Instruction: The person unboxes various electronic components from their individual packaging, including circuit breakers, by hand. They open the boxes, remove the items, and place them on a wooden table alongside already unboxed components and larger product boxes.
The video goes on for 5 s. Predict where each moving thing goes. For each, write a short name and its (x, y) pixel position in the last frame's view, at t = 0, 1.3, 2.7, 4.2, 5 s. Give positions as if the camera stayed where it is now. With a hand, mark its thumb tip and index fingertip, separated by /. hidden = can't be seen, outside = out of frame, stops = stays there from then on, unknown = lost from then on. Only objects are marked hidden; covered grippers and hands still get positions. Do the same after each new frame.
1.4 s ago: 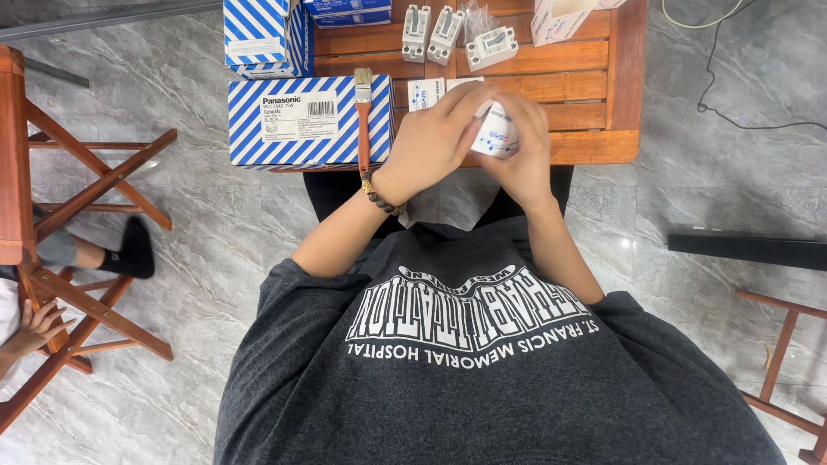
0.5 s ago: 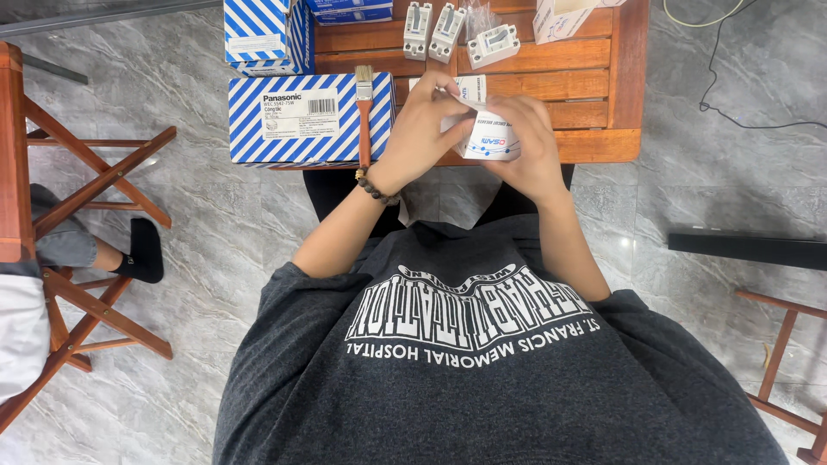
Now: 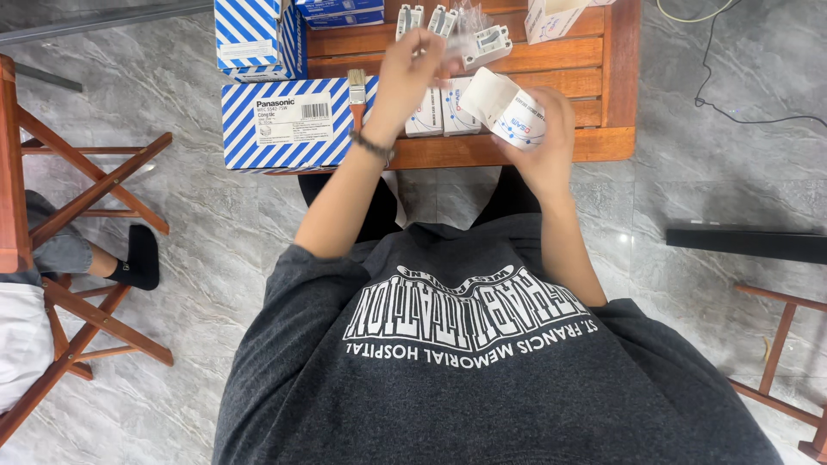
small white breaker box with blue print: (513, 115) (510, 135) (528, 125) (618, 18) (603, 8)
small white breaker box with blue print: (423, 114) (423, 114) (423, 114) (423, 114) (447, 87)
white circuit breaker: hidden hidden (469, 119) outside outside
small clear bag of screws: (457, 46) hidden hidden outside outside
left hand: (445, 44)/(448, 50) (483, 159)/(488, 134) (482, 133)/(490, 109) (408, 68)/(419, 52) (457, 126)/(447, 58)
right hand: (491, 133)/(525, 91) (487, 163)/(506, 104) (507, 153)/(531, 98) (587, 31)/(634, 12) (477, 108)/(486, 80)

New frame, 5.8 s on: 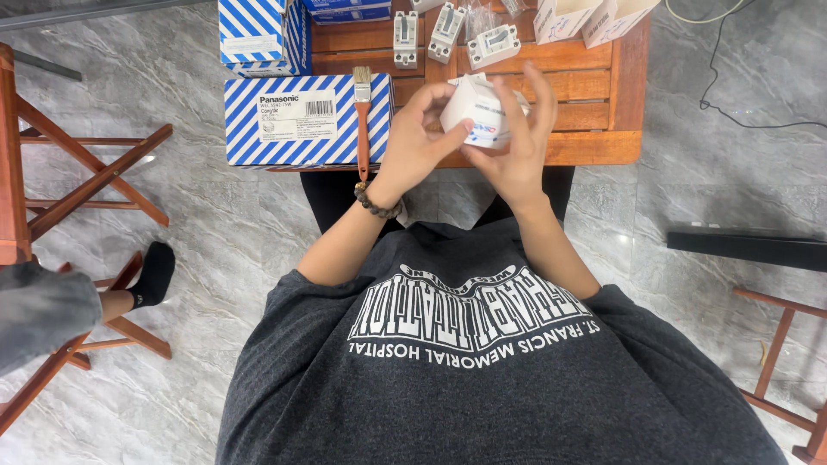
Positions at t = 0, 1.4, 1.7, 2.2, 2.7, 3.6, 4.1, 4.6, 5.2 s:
small white breaker box with blue print: (476, 114) (476, 133) (490, 129) (494, 126) (494, 112) (497, 125) (496, 127) (497, 129) (502, 124)
left hand: (471, 124)/(462, 98) (444, 126)/(468, 96) (426, 90)/(462, 89) (445, 96)/(454, 68) (476, 155)/(470, 146) (471, 114)/(475, 106) (460, 95)/(474, 100) (473, 116)/(476, 108) (457, 86)/(451, 86)
right hand: (456, 135)/(497, 82) (457, 159)/(473, 104) (464, 159)/(486, 94) (477, 161)/(504, 90) (490, 140)/(514, 75) (478, 152)/(493, 88) (476, 161)/(491, 92) (468, 169)/(491, 94) (472, 156)/(498, 88)

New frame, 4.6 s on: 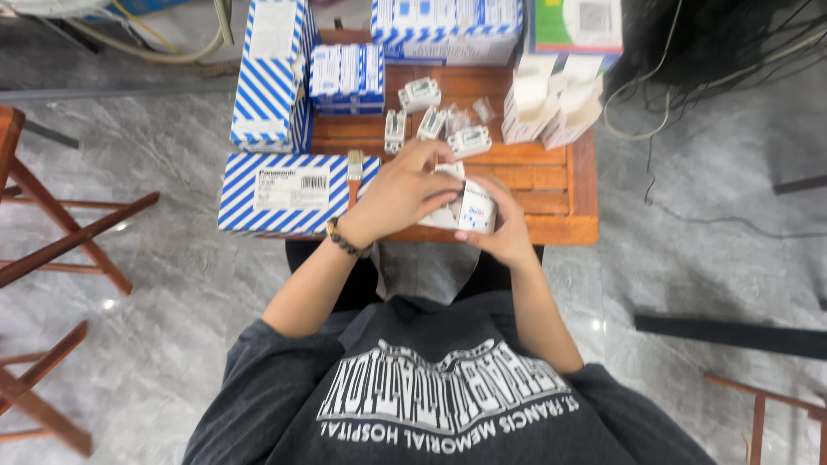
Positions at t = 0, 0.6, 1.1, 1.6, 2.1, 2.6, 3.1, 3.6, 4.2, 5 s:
small white breaker box with blue print: (474, 207) (479, 203) (480, 195) (479, 198) (477, 193) (489, 196) (488, 194) (486, 195) (492, 201) (489, 195)
small clear bag of screws: hidden (442, 190) (457, 121) stops
left hand: (455, 194)/(457, 188) (442, 168)/(437, 168) (459, 207)/(467, 188) (452, 219)/(456, 191) (445, 192)/(449, 183) (452, 216)/(471, 186) (457, 222)/(467, 192) (453, 218)/(462, 194) (463, 219)/(479, 198) (463, 221)/(469, 191)
right hand: (449, 239)/(468, 178) (453, 228)/(475, 174) (456, 222)/(474, 164) (456, 226)/(471, 170) (456, 219)/(475, 167) (467, 225)/(481, 165) (464, 225)/(482, 167) (468, 227)/(483, 170) (471, 233)/(488, 173) (468, 227)/(485, 166)

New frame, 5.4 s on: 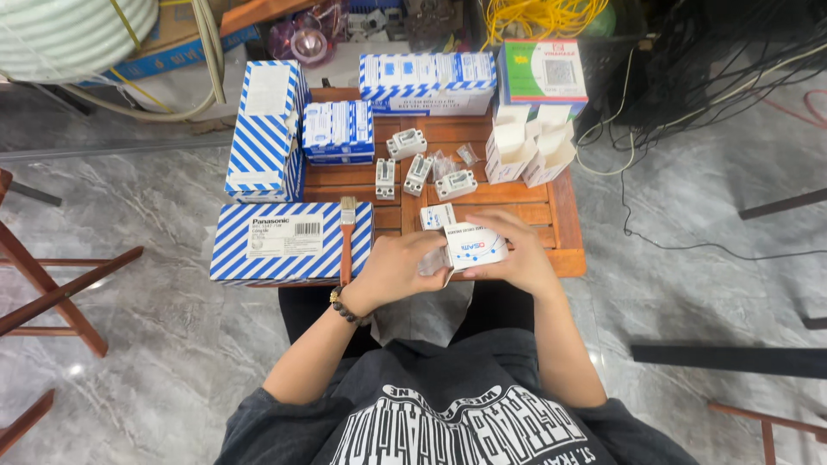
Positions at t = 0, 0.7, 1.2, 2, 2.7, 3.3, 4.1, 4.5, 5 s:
small white breaker box with blue print: (474, 245) (526, 215) (537, 217) (553, 217) (523, 176) stops
small white breaker box with blue print: (438, 217) (438, 217) (438, 217) (438, 217) (438, 217) (451, 227) (467, 200) (471, 223) (467, 234)
white circuit breaker: (433, 260) (427, 188) (412, 201) (407, 204) stops
left hand: (448, 272)/(450, 244) (417, 209)/(412, 185) (398, 225)/(398, 207) (407, 229)/(405, 215) (429, 154)/(423, 138) (438, 254)/(458, 204) (454, 213)/(444, 183) (460, 229)/(447, 201) (457, 243)/(445, 208)
right hand: (459, 279)/(466, 218) (514, 233)/(536, 202) (523, 225)/(555, 214) (537, 220)/(576, 211) (492, 195)/(538, 182) (501, 223)/(554, 199) (455, 231)/(480, 187) (450, 240)/(460, 195) (452, 250)/(455, 209)

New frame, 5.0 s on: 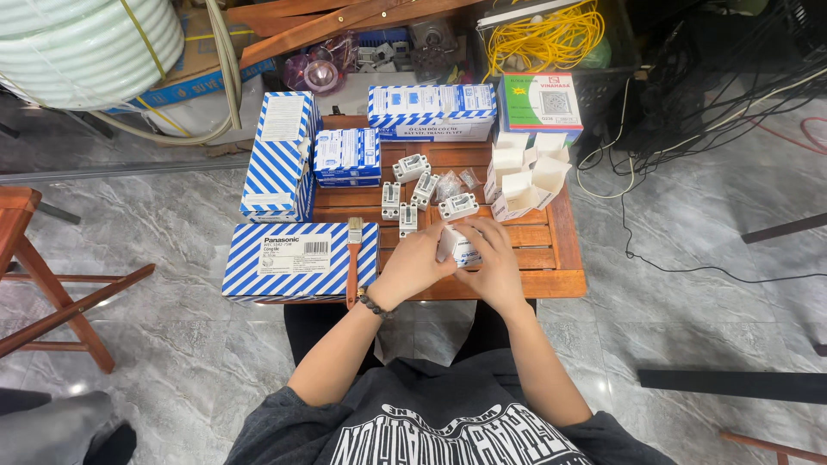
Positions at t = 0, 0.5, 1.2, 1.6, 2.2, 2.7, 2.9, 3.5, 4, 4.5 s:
small white breaker box with blue print: (460, 245) (454, 237) (458, 228) (458, 229) (453, 250) (458, 253) (461, 249) (459, 261) (457, 258) (469, 254)
left hand: (457, 259)/(447, 226) (420, 223)/(446, 204) (450, 236)/(457, 215) (451, 263)/(447, 254) (442, 241)/(455, 222) (423, 213)/(427, 198) (428, 210)/(431, 180) (451, 275)/(455, 258) (449, 276)/(450, 256) (443, 272)/(451, 244)
right hand: (453, 267)/(456, 227) (446, 262)/(458, 215) (447, 254)/(470, 213) (450, 254)/(471, 212) (441, 269)/(458, 226) (446, 270)/(466, 231) (448, 268)/(470, 230) (451, 283)/(456, 233) (452, 284)/(451, 230) (460, 282)/(462, 227)

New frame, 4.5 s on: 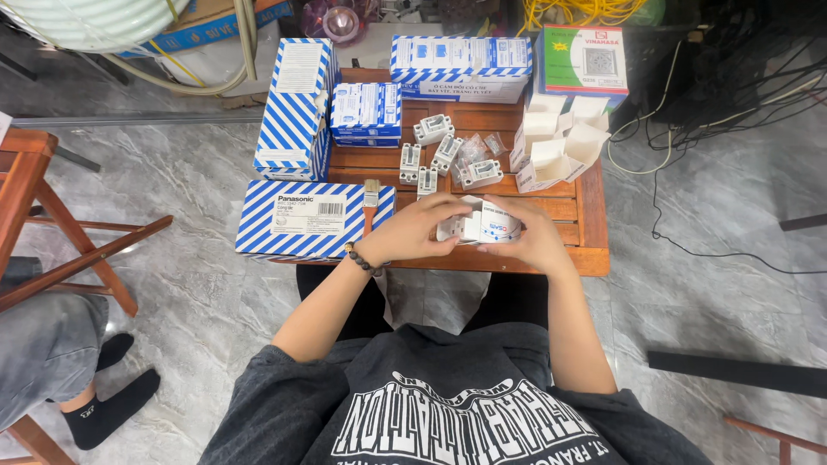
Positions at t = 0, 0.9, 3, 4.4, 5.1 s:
small white breaker box with blue print: (496, 225) (555, 222) (579, 180) stops
white circuit breaker: (451, 229) (451, 200) (453, 202) stops
left hand: (460, 242)/(471, 212) (454, 220)/(450, 221) (578, 389)/(580, 392) (379, 234)/(366, 209) (378, 232)/(370, 224)
right hand: (477, 253)/(485, 195) (531, 228)/(570, 212) (460, 220)/(482, 180) (439, 226)/(458, 188) (442, 226)/(459, 188)

